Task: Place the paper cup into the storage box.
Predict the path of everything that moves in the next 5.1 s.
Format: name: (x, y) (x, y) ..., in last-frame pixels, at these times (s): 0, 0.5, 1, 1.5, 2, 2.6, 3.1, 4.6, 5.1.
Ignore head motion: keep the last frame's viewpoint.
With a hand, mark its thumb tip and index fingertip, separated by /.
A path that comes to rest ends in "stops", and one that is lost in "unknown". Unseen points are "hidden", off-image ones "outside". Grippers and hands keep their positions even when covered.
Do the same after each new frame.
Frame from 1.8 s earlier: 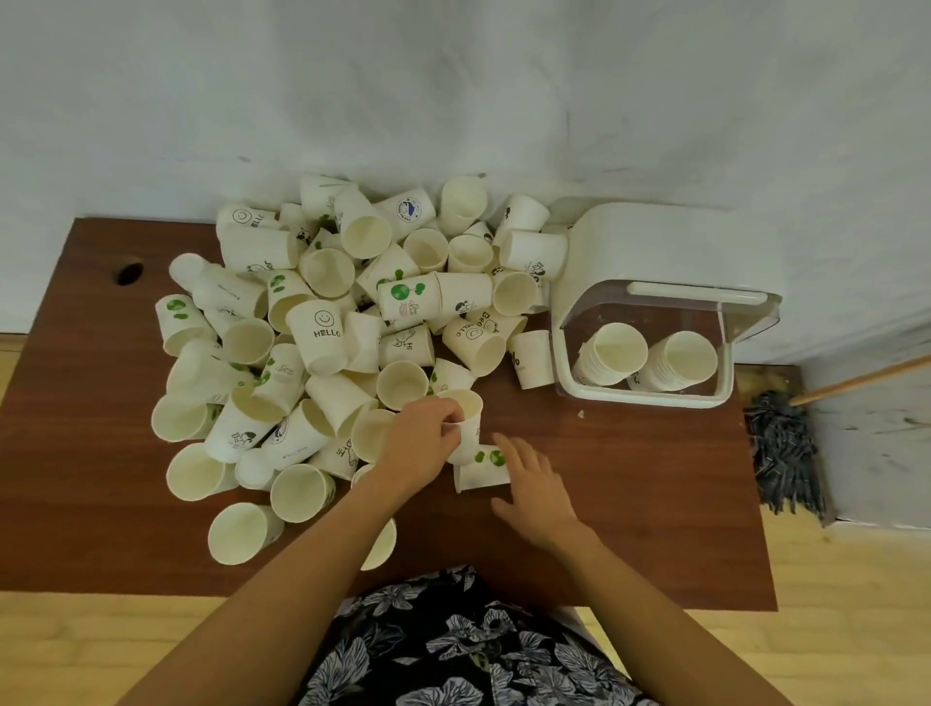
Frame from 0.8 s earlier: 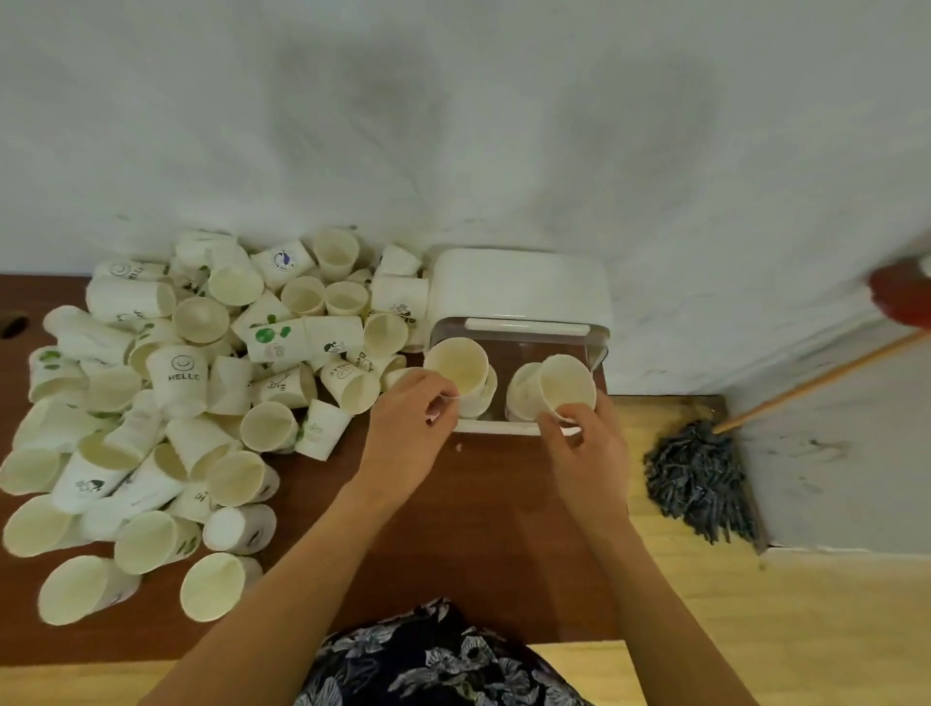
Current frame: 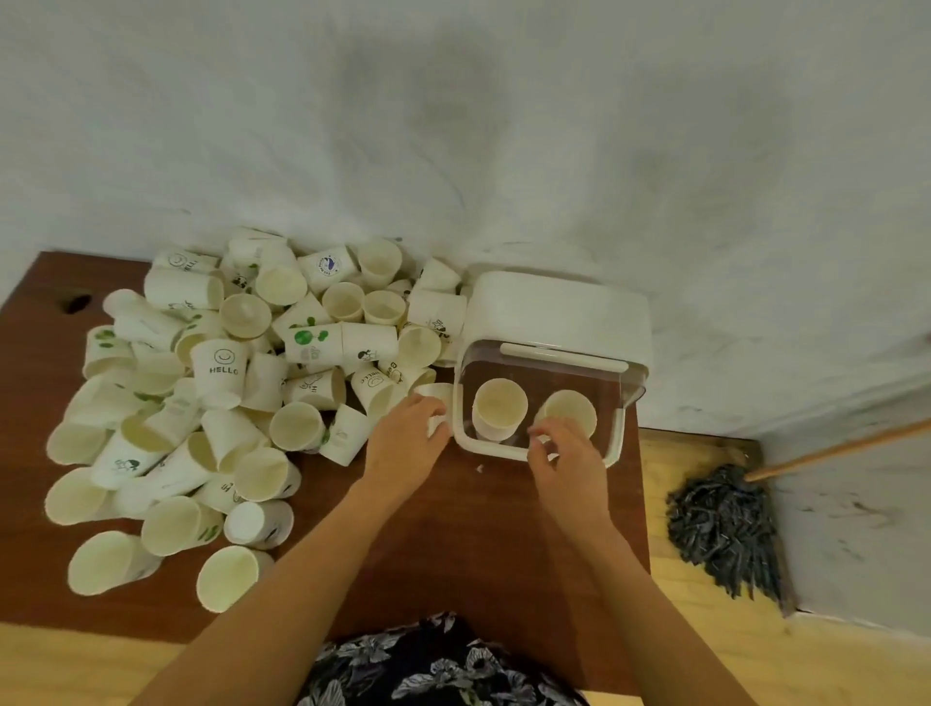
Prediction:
white paper cup: (297, 426) (296, 422) (295, 417) (321, 398) (457, 378) (506, 386) (495, 399) (495, 399) hidden
HELLO smiley paper cup: (375, 390) (375, 390) (370, 399) (398, 402) (550, 408) (569, 415) (569, 413) (569, 413) hidden
paper cup with green leaf print: (345, 435) (345, 435) (345, 435) (345, 435) (345, 435) (345, 435) (345, 435) (441, 373) (505, 385)
paper cup with percent sign: (433, 399) (433, 399) (433, 399) (433, 399) (433, 399) (433, 399) hidden (469, 449) (602, 401)
left hand: (444, 420)/(444, 409) (317, 425)/(308, 408) (289, 413)/(285, 424) (313, 410)/(311, 414) (445, 396)/(445, 394) (502, 412)/(504, 411) (455, 410)/(453, 412) (438, 395)/(440, 385) (502, 407)/(507, 399)
right hand: (533, 440)/(529, 430) (408, 454)/(404, 444) (366, 393)/(376, 400) (406, 410)/(407, 405) (559, 433)/(562, 418) (581, 440)/(578, 424) (516, 425)/(507, 414) (482, 455)/(480, 447) (597, 437)/(597, 430)

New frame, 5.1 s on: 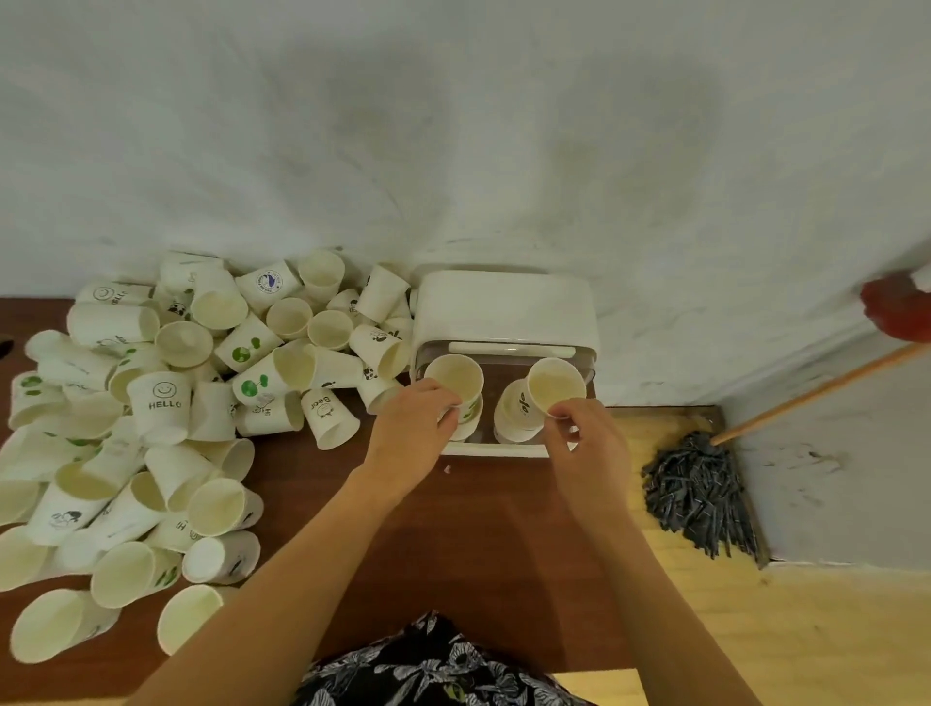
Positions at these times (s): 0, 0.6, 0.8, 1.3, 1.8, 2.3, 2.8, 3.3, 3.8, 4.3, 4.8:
paper cup with green leaf print: (455, 384) (461, 397) (463, 395) (449, 388) (474, 388) (499, 371) (492, 377) stops
paper cup with percent sign: (551, 389) (526, 401) (522, 401) (522, 399) (525, 395) (549, 382) stops
stack of paper cups: (463, 415) (463, 415) (463, 415) (451, 400) (472, 397) (496, 382) stops
stack of paper cups: (518, 412) (518, 412) (518, 412) (519, 406) (521, 402) (542, 389) stops
paper cup with green globe print: (271, 377) (271, 377) (271, 377) (271, 377) (271, 377) (271, 377) (271, 377) (293, 371) (295, 378) (294, 364) (450, 417)
paper cup with black print: (378, 349) (378, 349) (378, 349) (378, 349) (378, 349) (378, 349) (378, 349) (378, 349) (377, 348) (373, 381) (533, 438)
left hand: (454, 406)/(460, 398) (460, 416)/(457, 416) (461, 413)/(461, 421) (456, 421)/(440, 386) (473, 420)/(475, 415) (495, 399)/(496, 388) (403, 414)/(406, 400) (271, 398)/(270, 363) (264, 392)/(278, 362) (287, 389)/(284, 383) (454, 441)/(463, 436)
right hand: (550, 424)/(549, 418) (533, 427)/(528, 421) (525, 424)/(521, 424) (527, 428)/(540, 396) (516, 427)/(530, 400) (544, 413)/(544, 404) (477, 423)/(475, 414) (371, 399)/(380, 379) (370, 364)/(371, 356) (375, 396)/(381, 385) (532, 470)/(527, 469)

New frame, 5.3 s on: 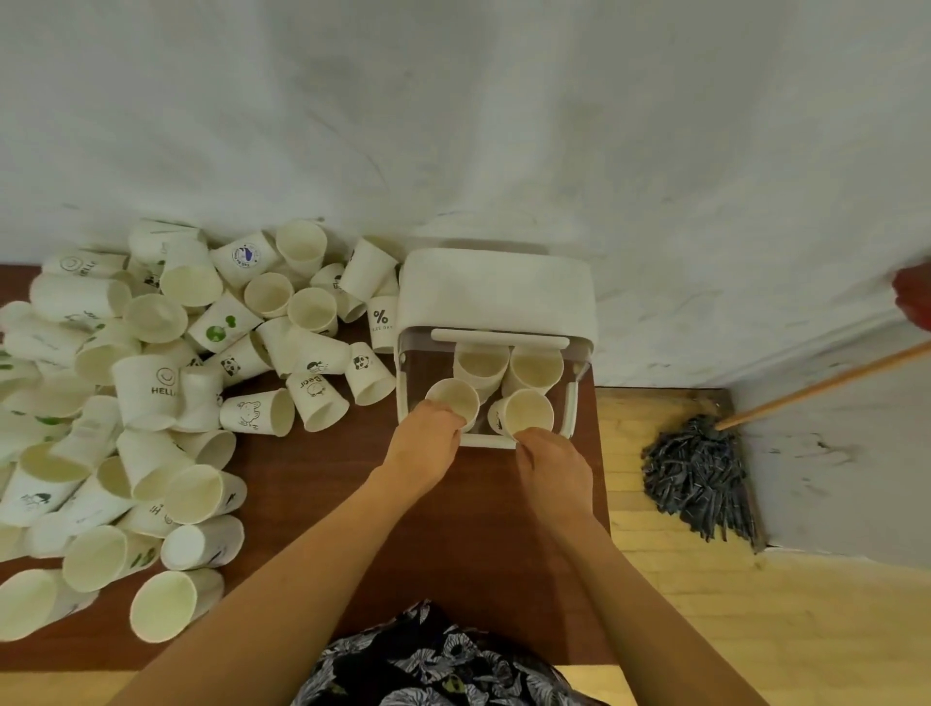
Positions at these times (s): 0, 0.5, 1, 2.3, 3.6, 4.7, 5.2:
paper cup with green globe print: (451, 403) (430, 405) (414, 408) hidden hidden hidden hidden
paper cup with black print: (521, 413) (492, 411) (439, 399) (421, 401) hidden hidden hidden
paper cup with small dark logo: (320, 354) (320, 354) (320, 354) (283, 349) (429, 402) hidden hidden
panda paper cup: (368, 374) (368, 374) (368, 374) (361, 366) (470, 395) (438, 404) (438, 404)
HELLO smiley paper cup: (148, 392) (148, 392) (148, 392) (148, 392) (148, 392) (136, 366) (150, 389)
paper cup with bear lettering: (316, 399) (316, 399) (316, 399) (316, 399) (316, 399) (325, 389) (334, 389)
left hand: (455, 424)/(461, 426) (435, 427)/(438, 420) (348, 423)/(354, 413) (256, 357)/(258, 356) (403, 426)/(413, 410) (150, 388)/(139, 357) (142, 396)/(146, 374)
right hand: (524, 444)/(516, 438) (487, 445)/(487, 434) (437, 430)/(436, 423) (350, 376)/(350, 377) (463, 435)/(463, 422) (326, 412)/(339, 405) (328, 401)/(342, 398)

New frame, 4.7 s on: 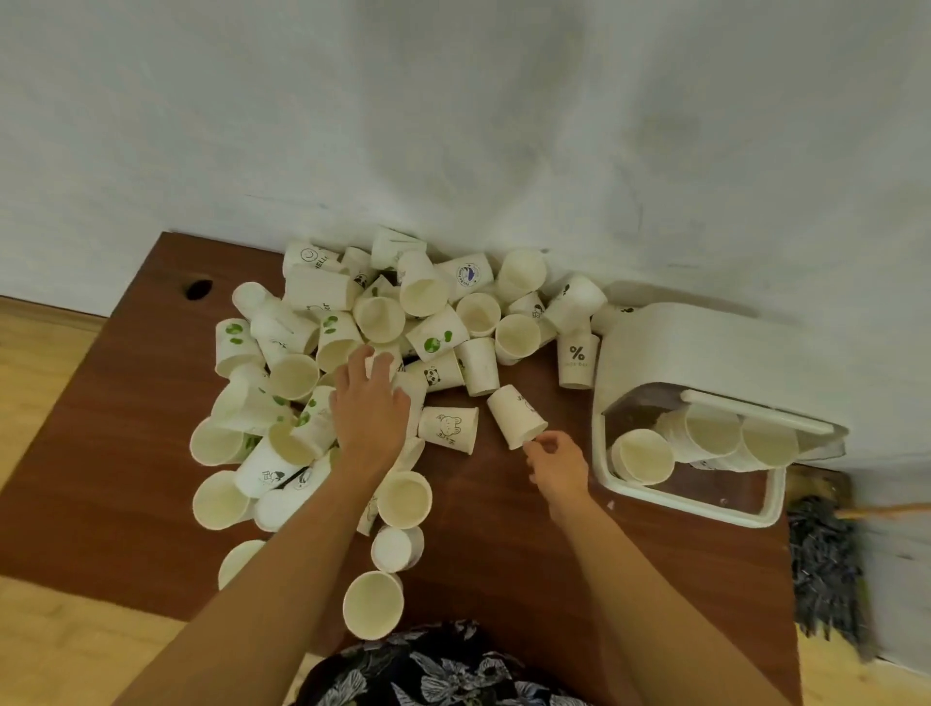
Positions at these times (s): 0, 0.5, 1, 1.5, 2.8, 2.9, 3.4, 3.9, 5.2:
HELLO smiley paper cup: (378, 368) (379, 390) (504, 409) (656, 443) hidden hidden hidden hidden hidden
paper cup with bear lettering: (516, 416) (517, 415) (587, 448) (744, 488) (644, 456) (644, 456) (644, 456) (644, 456) hidden
white paper cup: (403, 499) (403, 499) (403, 499) (403, 499) hidden hidden (420, 481) (451, 466) (649, 418)
paper cup with bear drawing: (448, 428) (448, 428) (448, 428) (448, 428) (448, 428) (448, 428) (457, 427) (498, 437) (668, 468)
left hand: (395, 394)/(386, 361) (379, 398)/(380, 376) (493, 428)/(497, 422) (646, 474)/(648, 468) (464, 488)/(445, 485) (453, 495)/(430, 472) (426, 480)/(412, 489) (443, 461)/(433, 468) (675, 451)/(676, 438)
right hand: (528, 442)/(536, 436) (526, 430)/(532, 427) (592, 467)/(596, 454) (756, 527)/(758, 512) (531, 507)/(523, 501) (509, 503)/(502, 497) (470, 452)/(480, 441) (515, 452)/(513, 444) (697, 494)/(684, 472)

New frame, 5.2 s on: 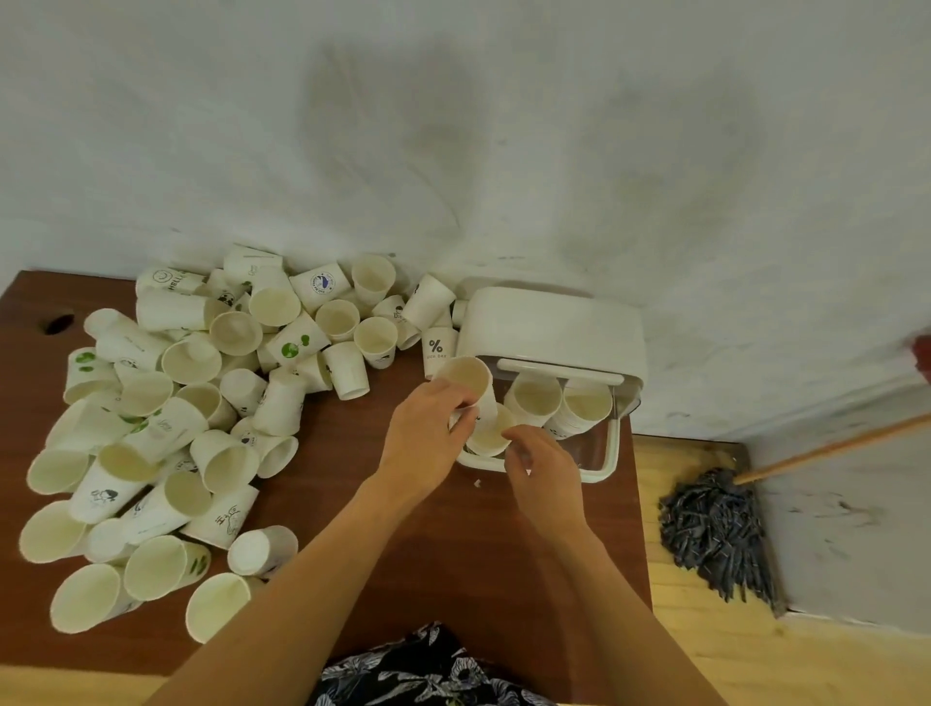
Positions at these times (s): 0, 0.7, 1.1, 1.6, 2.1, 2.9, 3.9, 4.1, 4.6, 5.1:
white paper cup: (468, 387) (500, 407) (493, 427) (490, 428) (490, 428) (490, 428) hidden hidden hidden hidden
paper cup with green leaf print: (166, 566) (166, 566) (166, 566) (166, 566) (181, 555) (209, 534) (486, 418) (493, 423) hidden hidden
paper cup with dark logo: (221, 606) (221, 606) (221, 606) (221, 606) (221, 606) (267, 568) (551, 444) (553, 425) (495, 418) (490, 424)
paper cup with blue logo: (262, 552) (262, 552) (262, 552) (262, 552) (262, 552) (262, 552) (262, 552) (262, 552) (262, 552) (296, 528)
left hand: (472, 407)/(475, 397) (498, 430)/(510, 420) (490, 441)/(501, 423) (336, 537)/(342, 529) (174, 571)/(179, 559) (174, 540)/(181, 533) (482, 438)/(487, 436) (490, 440)/(495, 427) (413, 464)/(417, 459) (308, 531)/(298, 489)
right hand: (513, 449)/(502, 432) (524, 491)/(512, 477) (537, 526)/(527, 509) (424, 560)/(414, 545) (273, 605)/(262, 584) (261, 589)/(267, 576) (556, 472)/(555, 455) (559, 456)/(559, 439) (504, 449)/(498, 430) (393, 506)/(384, 494)

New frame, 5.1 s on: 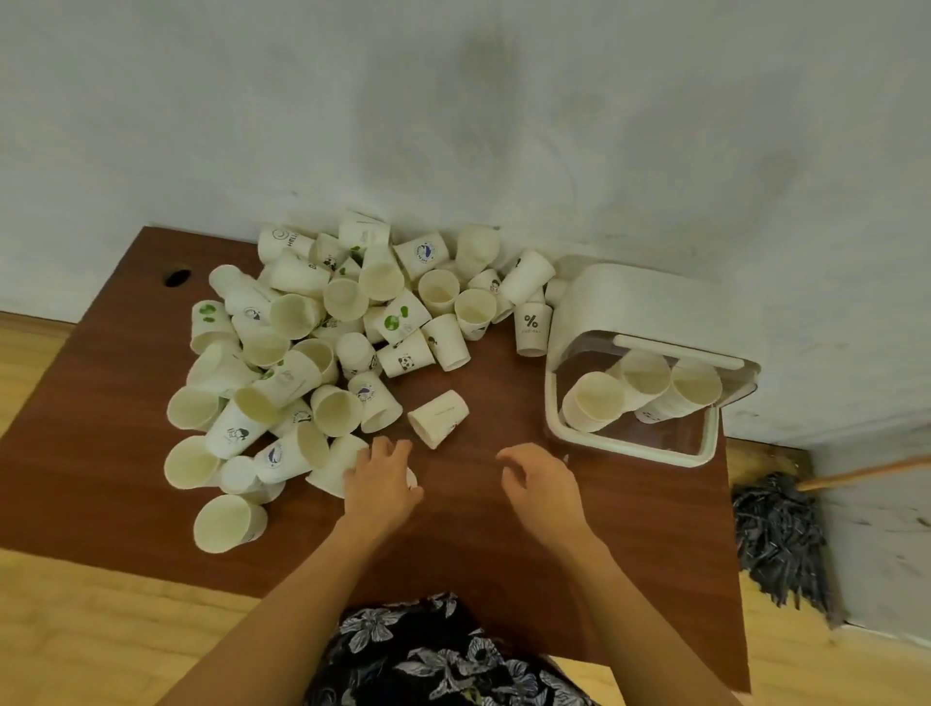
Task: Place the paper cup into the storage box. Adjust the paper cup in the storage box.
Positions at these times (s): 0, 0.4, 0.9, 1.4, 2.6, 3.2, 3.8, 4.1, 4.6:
paper cup with blue logo: (403, 480) (400, 468) (377, 439) (398, 431) (601, 370) (601, 401) hidden hidden hidden
paper cup with blue logo: (438, 418) (438, 418) (426, 403) (446, 429) (652, 427) (670, 401) (606, 393) (593, 383) (605, 362)
stack of paper cups: (592, 403) (592, 403) (592, 403) (592, 403) (592, 403) (592, 403) (591, 400) (581, 393) (592, 372)
left hand: (419, 483)/(408, 445) (395, 465)/(383, 442) (363, 425)/(371, 386) (380, 411)/(376, 424) (586, 394)/(587, 390) (593, 417)/(595, 400) (605, 424)/(602, 386) (598, 410)/(590, 397) (611, 389)/(603, 374)
right hand: (507, 466)/(497, 455) (449, 461)/(441, 448) (420, 435)/(413, 401) (461, 427)/(464, 408) (681, 463)/(683, 439) (700, 424)/(704, 405) (666, 428)/(665, 415) (673, 437)/(697, 416) (668, 388)/(718, 376)

